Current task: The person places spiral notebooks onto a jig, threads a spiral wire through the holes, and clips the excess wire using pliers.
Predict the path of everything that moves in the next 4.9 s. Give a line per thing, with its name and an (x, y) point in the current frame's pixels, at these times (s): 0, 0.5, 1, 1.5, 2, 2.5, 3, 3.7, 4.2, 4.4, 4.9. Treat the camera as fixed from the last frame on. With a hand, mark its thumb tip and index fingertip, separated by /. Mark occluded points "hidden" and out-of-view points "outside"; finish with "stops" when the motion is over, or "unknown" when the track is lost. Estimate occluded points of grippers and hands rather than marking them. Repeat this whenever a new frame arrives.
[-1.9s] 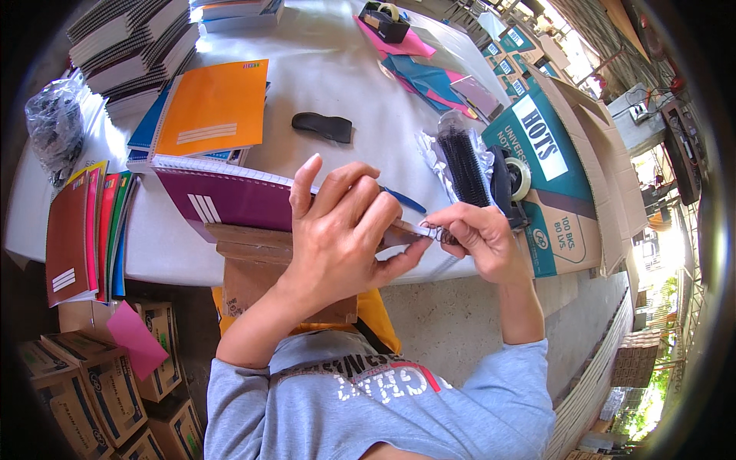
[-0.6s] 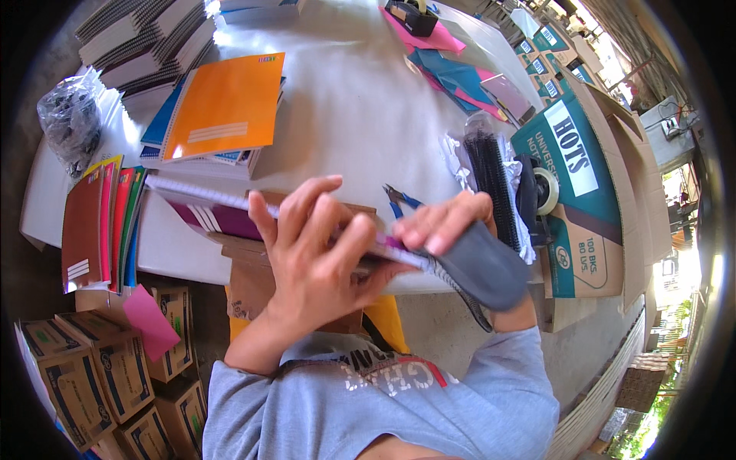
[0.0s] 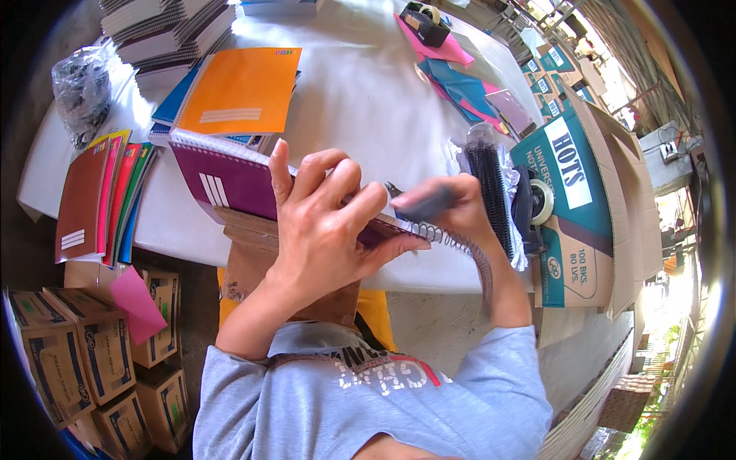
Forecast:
purple notebook: (270, 193) (263, 198) (257, 199) (262, 197) (295, 204) (293, 203) (284, 207) (266, 211) (303, 217) (317, 217) (298, 206)
black spiral wire: (477, 259) (477, 261) (469, 261) (469, 239) (448, 228) (438, 230) (376, 218) (381, 235) (389, 229) (371, 218) (359, 211)
black rubber pad: (425, 205) (407, 197) (415, 216) (408, 197) (356, 175) (425, 221) (362, 273) (210, 290) (242, 183) (247, 212) (217, 145)
left hand: (418, 240)/(372, 207) (421, 251)/(376, 161) (421, 252)/(382, 162) (408, 243)/(353, 142) (354, 220)/(291, 168) (350, 221)/(290, 171) (346, 230)/(285, 183) (304, 207)/(234, 165) (297, 213)/(229, 171) (292, 207)/(223, 173) (262, 190)/(195, 159)
right hand: (425, 210)/(417, 201) (410, 204)/(402, 197) (420, 208)/(414, 202) (419, 176)/(407, 170) (387, 168)/(374, 161) (379, 158)/(367, 150) (362, 170)/(349, 168) (335, 174)/(327, 173) (315, 170)/(296, 157) (300, 149)/(279, 129) (269, 164)/(248, 152)

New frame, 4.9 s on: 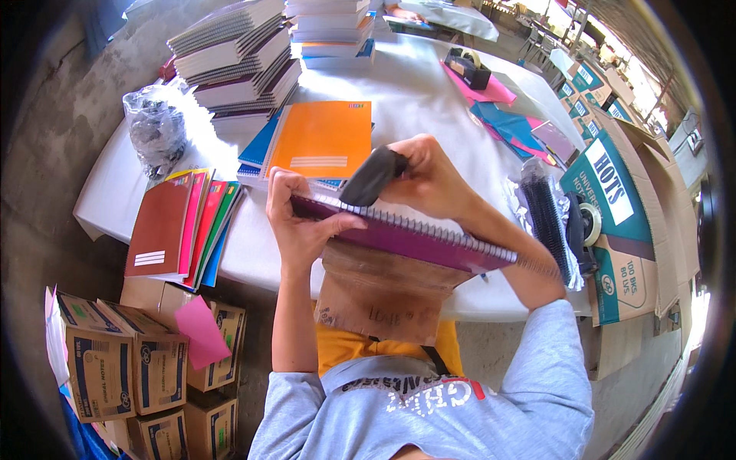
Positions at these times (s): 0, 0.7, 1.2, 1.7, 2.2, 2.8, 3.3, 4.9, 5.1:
purple notebook: (397, 236) (385, 236) (389, 239) (378, 215) (385, 251) (390, 248) (390, 247) (158, 229) (158, 229)
black spiral wire: (449, 236) (422, 221) (408, 230) (386, 175) (448, 267) (447, 258) (450, 261) (190, 218) (190, 218)
black rubber pad: (373, 176) (405, 151) (327, 205) (443, 168) (440, 179) stops
blue-handled pliers: (484, 276) (484, 276) (484, 276) (484, 276) (500, 257) (477, 339) (462, 353) hidden hidden
left hand: (366, 222)/(304, 194) (368, 220)/(285, 187) (368, 220)/(293, 180) (259, 173)/(252, 171) (441, 306)/(437, 288) (419, 296)/(431, 281) (432, 298)/(426, 289) (273, 159)/(255, 149) (307, 153)/(288, 152)
right hand: (375, 200)/(359, 189) (355, 183)/(337, 174) (320, 184)/(304, 176) (461, 194)/(461, 161) (490, 268)/(500, 246) (442, 352)/(455, 315) (460, 361)/(449, 327) (365, 129)/(373, 133) (375, 130)/(378, 131)

